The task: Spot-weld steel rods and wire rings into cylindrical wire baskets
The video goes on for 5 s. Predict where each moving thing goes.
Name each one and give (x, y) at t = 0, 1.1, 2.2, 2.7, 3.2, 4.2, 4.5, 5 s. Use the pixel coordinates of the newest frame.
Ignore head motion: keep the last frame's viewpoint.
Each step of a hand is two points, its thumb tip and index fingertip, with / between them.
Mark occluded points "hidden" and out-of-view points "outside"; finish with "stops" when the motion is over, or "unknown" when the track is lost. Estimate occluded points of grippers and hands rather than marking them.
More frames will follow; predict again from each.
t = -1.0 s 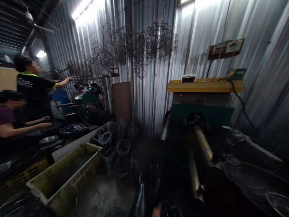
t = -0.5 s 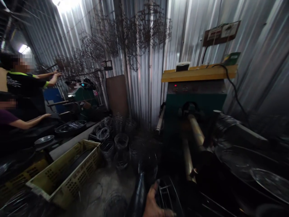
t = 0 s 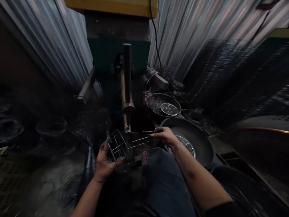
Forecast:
cylindrical wire basket: (123, 148) (125, 136) (125, 135) (125, 134) (126, 132) (126, 134) (123, 139) (123, 134)
left hand: (121, 155)/(109, 138) (124, 143)/(115, 127) (124, 143)/(115, 126) (124, 142)/(116, 125) (124, 141)/(116, 124) (124, 141)/(117, 124) (122, 145)/(113, 127) (122, 141)/(113, 124)
right hand: (150, 135)/(153, 134) (145, 123)/(149, 122) (144, 122)/(149, 118) (144, 121)/(149, 118) (145, 120)/(149, 117) (144, 121)/(149, 119) (163, 120)/(165, 119) (150, 126)/(153, 128)

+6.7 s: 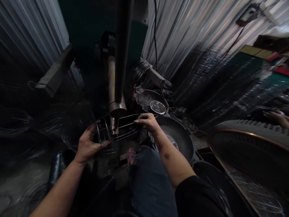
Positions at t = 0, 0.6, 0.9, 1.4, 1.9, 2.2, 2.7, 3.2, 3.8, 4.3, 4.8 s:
cylindrical wire basket: (111, 133) (111, 133) (110, 136) (109, 134) (107, 141) (108, 138) (109, 136) (110, 135) (110, 132) (110, 151) (98, 192)
right hand: (134, 121)/(138, 122) (134, 121)/(137, 122) (134, 121)/(138, 120) (133, 120)/(136, 118) (127, 126)/(131, 124) (128, 122)/(133, 121) (129, 120)/(133, 120) (128, 120)/(133, 119) (135, 117)/(137, 118) (142, 126)/(142, 124) (108, 213)/(107, 204)

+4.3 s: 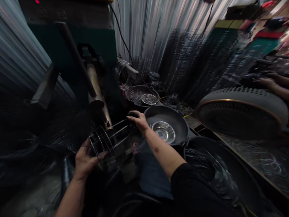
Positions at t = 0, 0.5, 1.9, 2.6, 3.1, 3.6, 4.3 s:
cylindrical wire basket: (105, 143) (103, 178) (100, 169) (106, 169) (110, 152) (105, 141) (103, 134)
left hand: (105, 152)/(92, 137) (93, 177)/(97, 174) (110, 177)/(94, 163) unknown
right hand: (128, 117)/(129, 116) (112, 189)/(110, 183) (106, 165)/(105, 161) (114, 146)/(115, 144) (118, 127)/(122, 130) (113, 122)/(117, 123) (109, 113)/(114, 116)

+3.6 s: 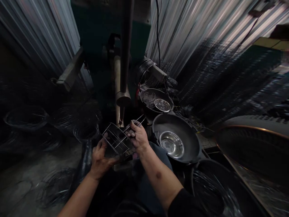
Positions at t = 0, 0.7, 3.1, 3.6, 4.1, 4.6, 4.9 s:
cylindrical wire basket: (117, 139) (116, 130) (115, 126) (115, 125) (103, 157) (115, 188) (118, 197)
right hand: (130, 120)/(133, 122) (127, 110)/(131, 114) (126, 109)/(131, 111) (126, 108)/(129, 111) (108, 152)/(111, 151) (115, 187)/(111, 179) (134, 154)/(127, 151)

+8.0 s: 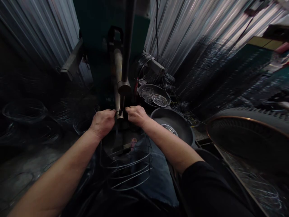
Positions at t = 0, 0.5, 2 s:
cylindrical wire basket: (126, 153) (125, 151) (124, 180)
left hand: (113, 114)/(115, 114) (114, 114)/(115, 114) (113, 143)/(116, 137)
right hand: (128, 113)/(126, 113) (127, 113)/(126, 112) (134, 140)/(131, 138)

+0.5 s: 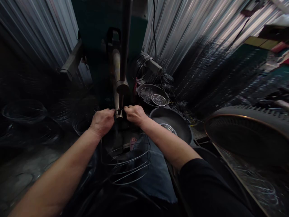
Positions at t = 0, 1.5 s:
cylindrical wire basket: (125, 149) (123, 176)
left hand: (113, 113)/(114, 113) (112, 142)/(115, 136)
right hand: (126, 112)/(125, 112) (133, 138)/(130, 136)

